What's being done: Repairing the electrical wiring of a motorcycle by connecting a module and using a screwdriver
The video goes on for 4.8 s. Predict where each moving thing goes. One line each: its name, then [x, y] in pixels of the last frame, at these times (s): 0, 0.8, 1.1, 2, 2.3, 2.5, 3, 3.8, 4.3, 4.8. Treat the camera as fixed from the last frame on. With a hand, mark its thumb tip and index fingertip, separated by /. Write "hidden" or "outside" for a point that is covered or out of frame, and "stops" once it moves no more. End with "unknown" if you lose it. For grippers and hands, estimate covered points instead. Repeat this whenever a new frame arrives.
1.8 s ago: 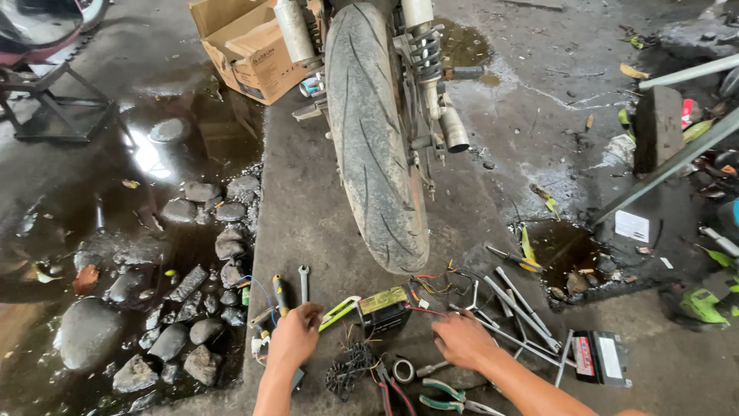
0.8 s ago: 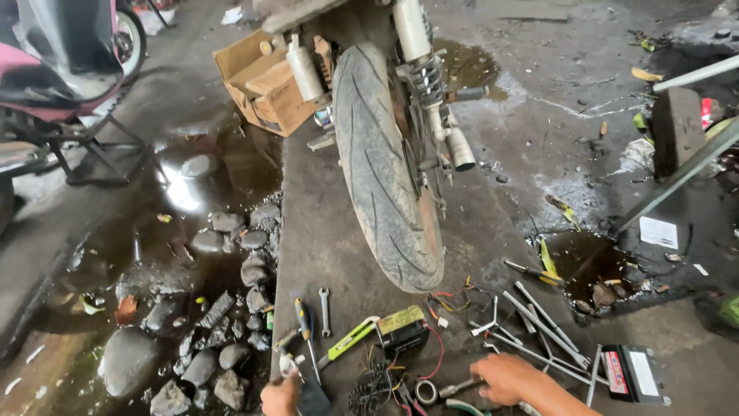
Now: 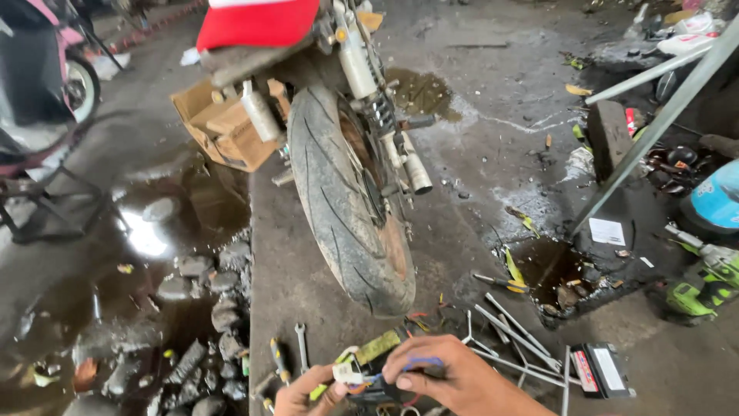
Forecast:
black electrical module with wires and white connectors: [367, 391] [380, 398] [398, 411] [380, 415] [376, 407] outside outside outside [401, 403] [354, 381]
left hand: [348, 382]/[350, 373] [340, 356]/[355, 357] [352, 375]/[367, 361] [376, 391]/[374, 375] [392, 398]/[390, 386] [399, 396]/[393, 386] [369, 376]/[391, 379] [361, 372]/[376, 369] [403, 415]/[410, 380] [346, 411]/[365, 371]
right hand: [397, 378]/[389, 382] [405, 402]/[402, 369] [414, 405]/[410, 371] [398, 415]/outside [404, 400]/[396, 354] [407, 406]/[398, 383] [415, 381]/[410, 352] [423, 372]/[426, 346] [446, 341]/[439, 321] [447, 371]/[436, 353]

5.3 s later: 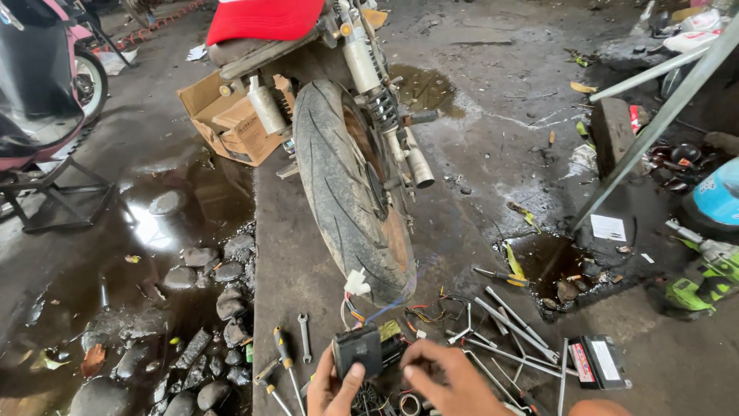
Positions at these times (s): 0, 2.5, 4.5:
black electrical module with wires and white connectors: [358, 351] [363, 388] [337, 366]
left hand: [361, 366]/[350, 335] [349, 360]/[356, 352] [317, 350]/[320, 336]
right hand: [408, 369]/[406, 374] outside/[416, 412] outside

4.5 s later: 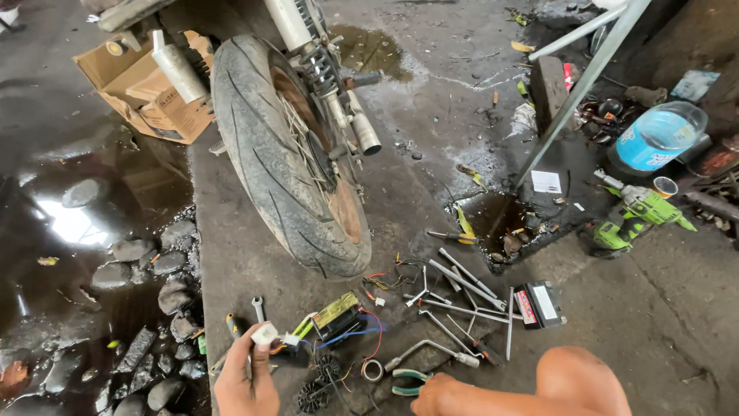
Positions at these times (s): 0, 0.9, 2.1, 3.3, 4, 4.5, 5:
black electrical module with wires and white connectors: [289, 352] [372, 380] [317, 395] [314, 357] [317, 347] [318, 361] [320, 374]
black and orange screwdriver: [476, 344] [461, 335] [414, 310] [371, 350] [362, 337] [339, 347] [315, 358]
left hand: [264, 340]/[268, 324] [388, 360]/[387, 363] [299, 325]/[308, 315] [301, 342]/[272, 301] [302, 336]/[273, 296] [335, 355]/[331, 329] [307, 335]/[313, 326]
right hand: [426, 411]/[425, 411] [464, 338]/[465, 326] [405, 300]/[410, 314] [376, 345]/[384, 372] [363, 332]/[383, 353] unknown

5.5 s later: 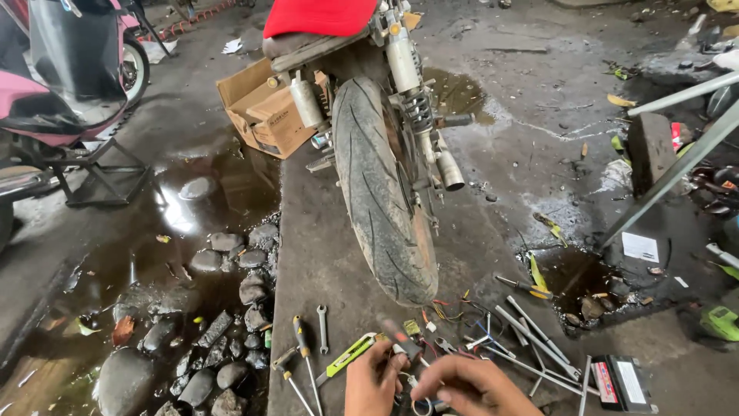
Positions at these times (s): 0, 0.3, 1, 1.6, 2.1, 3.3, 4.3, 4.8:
black electrical module with wires and white connectors: [395, 379] [373, 384] [325, 395] [386, 375] [395, 388] [391, 397] [387, 395] [382, 388]
black and orange screwdriver: [413, 351] [402, 343] [429, 301] [430, 295] [502, 396] [501, 393] [456, 413] [499, 379]
left hand: [402, 358]/[404, 357] [389, 349]/[387, 351] [376, 338]/[367, 347] [379, 330]/[388, 326] [385, 361]/[403, 350] [387, 364]/[403, 357] [385, 355]/[396, 348] [382, 350]/[389, 330]
right hand: [437, 390]/[420, 396] [441, 366]/[430, 349] [441, 340]/[428, 343] [447, 332]/[437, 344] [456, 381]/[441, 368] [436, 384]/[419, 382] [414, 373]/[401, 385] [449, 342]/[434, 337]

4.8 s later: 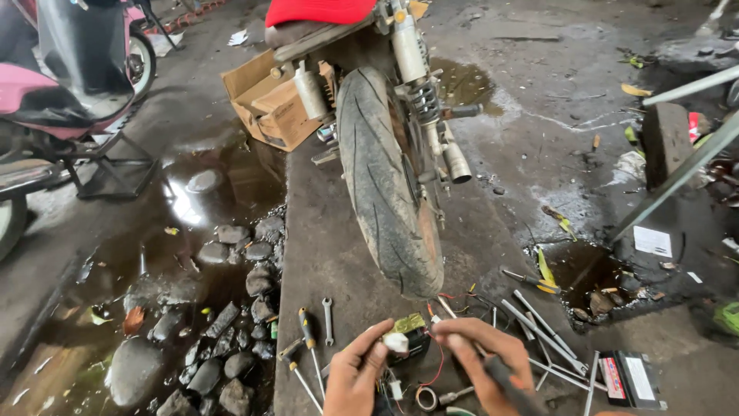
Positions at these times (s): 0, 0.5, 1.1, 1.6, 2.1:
black electrical module with wires and white connectors: [385, 381] [382, 375] [413, 355] [412, 351] [399, 354]
black and orange screwdriver: [502, 376] [486, 378] [471, 380] [466, 379] [473, 350]
left hand: [385, 344]/[392, 324] [404, 362]/[406, 356] [423, 378]/[415, 368] [420, 363]/[414, 364] [409, 360]/[394, 351]
right hand: [452, 337]/[436, 332] [427, 346]/[419, 341] [429, 362]/[431, 368] [429, 353]/[431, 359] [434, 344]/[446, 358]

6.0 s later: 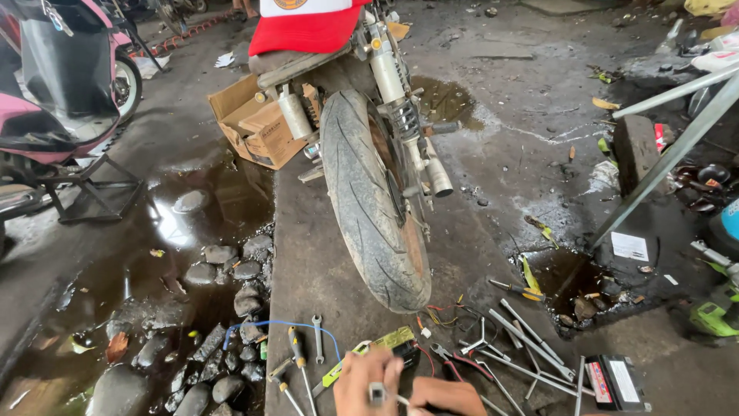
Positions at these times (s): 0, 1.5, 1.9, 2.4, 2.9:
black electrical module with wires and white connectors: [376, 395] [382, 370] [384, 361] [387, 364] [372, 362]
black and orange screwdriver: [416, 408] [399, 396] [403, 378] [410, 374] [417, 365]
left hand: [396, 359]/[390, 356] [388, 349]/[396, 340] [396, 353]/[399, 353] [401, 357]/[398, 358] [389, 354]/[391, 351]
right hand: [406, 405]/outside [378, 397]/[385, 397] [393, 362]/[402, 371] [393, 371]/[409, 365] [399, 362]/[405, 360]

